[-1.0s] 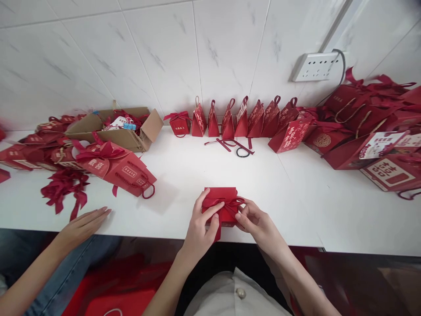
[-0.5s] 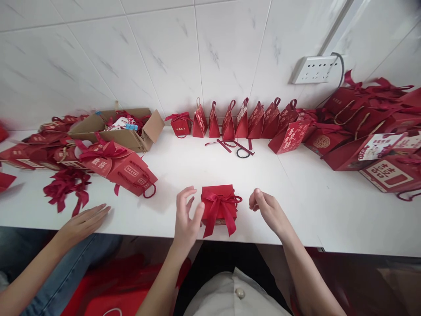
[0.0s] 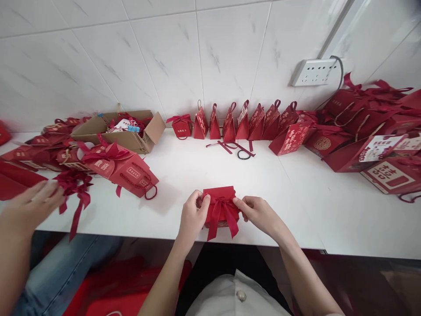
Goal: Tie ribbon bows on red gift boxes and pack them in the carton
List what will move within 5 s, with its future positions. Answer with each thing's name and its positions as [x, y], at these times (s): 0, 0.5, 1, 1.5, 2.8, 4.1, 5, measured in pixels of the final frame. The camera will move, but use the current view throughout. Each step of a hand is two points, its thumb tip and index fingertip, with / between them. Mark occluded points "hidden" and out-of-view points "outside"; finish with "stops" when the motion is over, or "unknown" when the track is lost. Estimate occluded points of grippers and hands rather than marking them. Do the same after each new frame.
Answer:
right hand: [232, 198]/[244, 215] [234, 199]/[237, 204] [231, 204]/[239, 204] [234, 197]/[236, 200] [237, 189]/[238, 194] [235, 202]/[236, 203] [232, 190]/[234, 190]

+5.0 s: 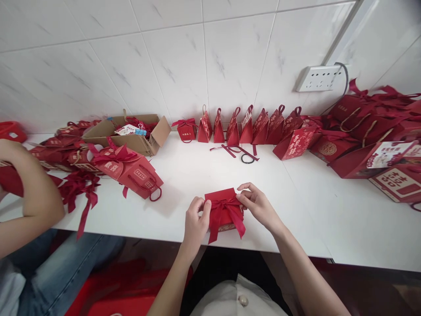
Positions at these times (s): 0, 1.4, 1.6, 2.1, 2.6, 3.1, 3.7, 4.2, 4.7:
plain red gift box with ribbon bow: [222, 210] [225, 208] [225, 204] [235, 180] [242, 165] [244, 171] [236, 175] [232, 187] [232, 203]
left hand: [208, 200]/[203, 214] [219, 217]/[224, 215] [219, 224]/[222, 224] [193, 187]/[197, 193] [226, 192]/[226, 204] [210, 182]/[217, 179] [217, 176]/[217, 183] [220, 188]/[227, 178] [226, 209]/[236, 200]
right hand: [236, 193]/[238, 194] [229, 228]/[237, 185] [231, 218]/[242, 182] [244, 194]/[272, 160] [247, 182]/[290, 135] [256, 185]/[300, 145] [251, 187]/[264, 150] [240, 203]/[243, 158] [239, 221]/[229, 216]

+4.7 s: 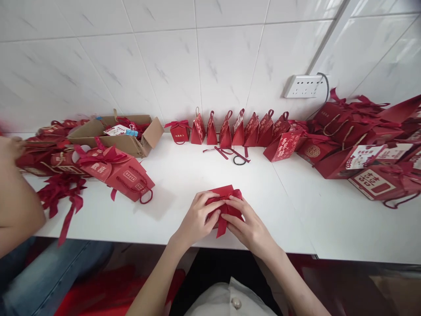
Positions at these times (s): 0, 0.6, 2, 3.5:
plain red gift box with ribbon bow: [223, 205] [224, 206] [224, 205] [238, 208]
left hand: [217, 210]/[227, 201] [224, 208]/[228, 203] [222, 219]/[230, 215] [207, 191]/[207, 200]
right hand: [230, 222]/[221, 217] [241, 208]/[245, 225] [233, 184]/[242, 198] [242, 224]/[265, 188]

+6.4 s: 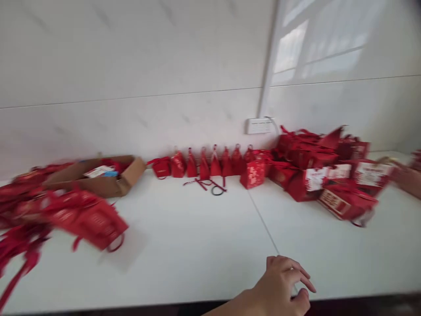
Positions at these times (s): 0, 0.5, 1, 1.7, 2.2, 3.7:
red gift box with gold characters and ribbon: [69, 211] [60, 227] [124, 232] [193, 238] [188, 243] [1, 245]
left hand: [304, 291]/[311, 291] [89, 230]/[36, 226] unknown

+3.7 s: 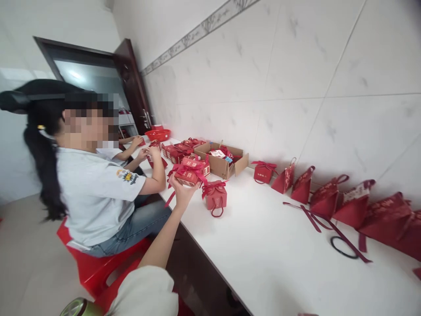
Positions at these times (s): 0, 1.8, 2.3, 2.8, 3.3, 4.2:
red gift box with gold characters and ribbon: [189, 172] [273, 236] [279, 236] [279, 248] [283, 251] [303, 264]
left hand: [198, 183]/[176, 173] [280, 263]/[257, 225] [273, 219]/[272, 211] [264, 221]/[256, 227] [276, 231]/[271, 232] [249, 215]/[247, 203]

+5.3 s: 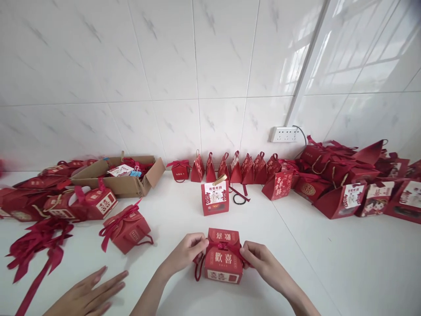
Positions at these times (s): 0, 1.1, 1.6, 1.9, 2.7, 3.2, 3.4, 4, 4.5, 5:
red gift box with gold characters and ribbon: [223, 255] [229, 260] [228, 256] [228, 256] [228, 261] [229, 259] stops
left hand: [212, 238]/[200, 249] [107, 261]/[104, 275] [211, 246]/[210, 247] [215, 246]/[214, 253] [226, 233]/[231, 241] [220, 237]/[222, 239] [223, 247]/[223, 247] [226, 244]/[225, 246] [222, 240]/[224, 242] [223, 241]/[221, 243]
right hand: [239, 244]/[248, 261] [249, 260]/[262, 276] [234, 239]/[229, 246] [233, 242]/[226, 243] [232, 244]/[228, 242] [228, 239]/[236, 239] [229, 238]/[235, 240] [232, 240]/[235, 241] [232, 241]/[232, 242] [235, 243]/[233, 243]

